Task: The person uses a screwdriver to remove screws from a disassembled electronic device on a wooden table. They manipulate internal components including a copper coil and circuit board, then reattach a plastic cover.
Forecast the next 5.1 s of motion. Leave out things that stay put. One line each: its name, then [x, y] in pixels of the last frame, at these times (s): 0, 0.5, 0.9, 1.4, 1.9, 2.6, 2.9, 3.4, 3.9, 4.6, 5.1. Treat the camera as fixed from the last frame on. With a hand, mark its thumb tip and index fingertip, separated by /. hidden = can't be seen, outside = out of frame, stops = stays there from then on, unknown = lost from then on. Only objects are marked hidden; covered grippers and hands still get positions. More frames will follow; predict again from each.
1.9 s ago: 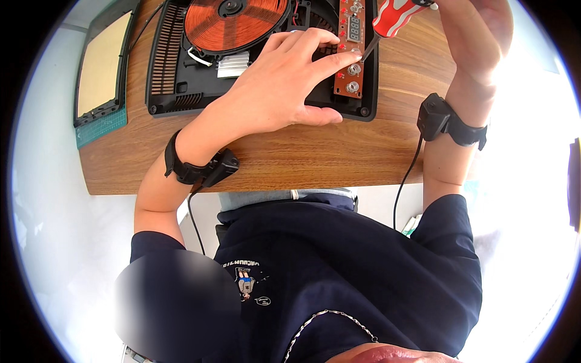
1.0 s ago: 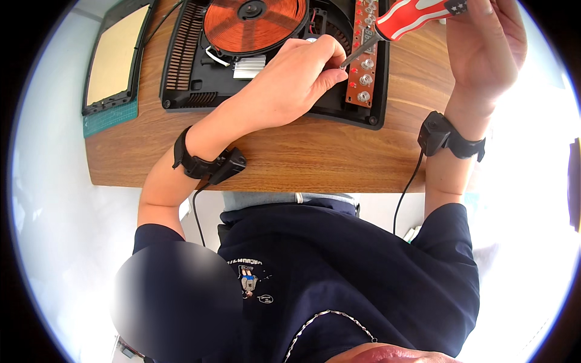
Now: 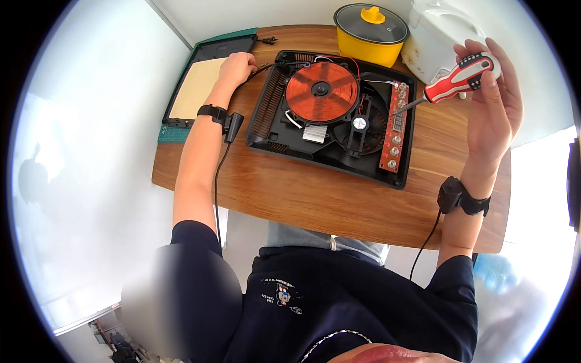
red and white screwdriver: [452, 83] [467, 74] [446, 74] [436, 71] [433, 69] [435, 69] [435, 70] [436, 70] [434, 70] [430, 71] [424, 66]
left hand: [254, 68]/[253, 65] [262, 42]/[261, 41] [366, 110]/[370, 88] [367, 142]/[379, 113] [362, 141]/[377, 114] [369, 138]/[373, 119] [368, 138]/[375, 117] [369, 138]/[373, 118] [369, 138]/[373, 119] [365, 139]/[379, 112] [369, 137]/[376, 118]
right hand: [491, 73]/[485, 42] [493, 67]/[496, 41] [461, 54]/[466, 32] [446, 56]/[450, 36] [443, 55]/[449, 36] [446, 52]/[457, 36] [447, 51]/[459, 37] [449, 50]/[461, 37] [447, 49]/[458, 37] [439, 48]/[448, 31] [437, 37]/[438, 22]

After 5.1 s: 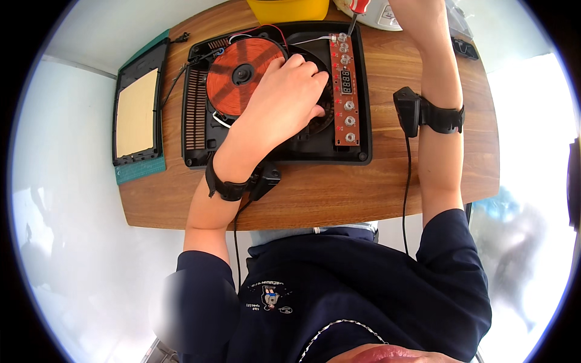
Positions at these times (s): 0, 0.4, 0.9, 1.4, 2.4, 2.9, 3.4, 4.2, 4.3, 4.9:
red and white screwdriver: [359, 7] [359, 12] [351, 16] [359, 15] [354, 18] stops

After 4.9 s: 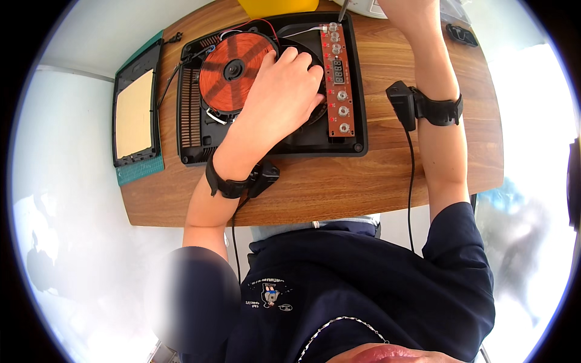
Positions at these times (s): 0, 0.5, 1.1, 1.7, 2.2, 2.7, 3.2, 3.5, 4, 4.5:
red and white screwdriver: [344, 8] [360, 4] hidden hidden hidden hidden hidden hidden hidden hidden
left hand: [318, 93]/[311, 80] [318, 51]/[316, 35] [333, 19]/[329, 17] [329, 17]/[322, 17] [332, 20]/[329, 20] [333, 21]/[330, 23] [337, 21]/[333, 24] [337, 23]/[331, 26] [338, 21]/[332, 22] [335, 18]/[332, 17]

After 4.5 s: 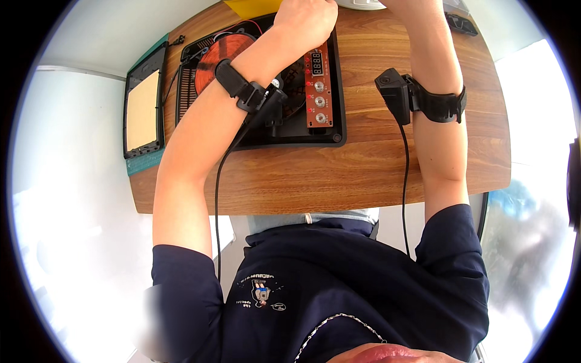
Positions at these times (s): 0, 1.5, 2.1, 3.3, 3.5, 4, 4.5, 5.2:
red display circuit board: [318, 69] [318, 69] [318, 69] [318, 69] [318, 69] [317, 67] [318, 66] [311, 56]
left hand: [322, 14]/[319, 14] [239, 7]/[232, 9] [169, 59]/[167, 58] [192, 44]/[192, 40] [277, 85]/[272, 66] [321, 125]/[331, 84] [328, 123]/[334, 102] [322, 120]/[329, 99]

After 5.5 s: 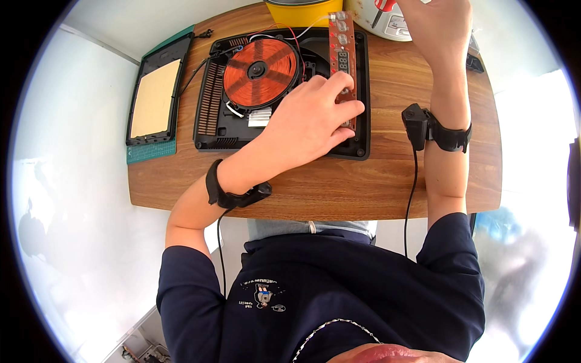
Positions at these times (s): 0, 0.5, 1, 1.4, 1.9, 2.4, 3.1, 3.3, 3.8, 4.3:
red and white screwdriver: [383, 6] [376, 7] [370, 10] [370, 10] outside [189, 38] [202, 40] [205, 38] [198, 44] [181, 58]
red display circuit board: [343, 68] [346, 79] [347, 81] [333, 46] stops
left hand: [348, 131]/[356, 112] [344, 135]/[354, 118] [344, 136]/[357, 113] [284, 91]/[278, 67] [220, 56]/[219, 52] [228, 64]/[231, 61] stops
right hand: outside outside outside outside outside [186, 30]/[180, 4] [201, 28]/[196, 3] [203, 26]/[198, 1] [195, 32]/[186, 8] [168, 41]/[162, 31]

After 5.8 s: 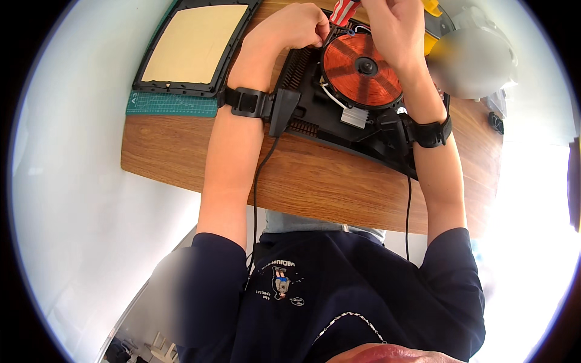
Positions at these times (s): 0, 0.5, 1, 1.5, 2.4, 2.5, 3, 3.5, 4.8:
left hand: [317, 45]/[315, 37] [317, 43]/[315, 35] [317, 42]/[316, 37] [316, 37]/[317, 37] [315, 33]/[318, 37] [315, 33]/[318, 38] [316, 35]/[318, 38] [315, 37]/[317, 38] [315, 42]/[319, 35]

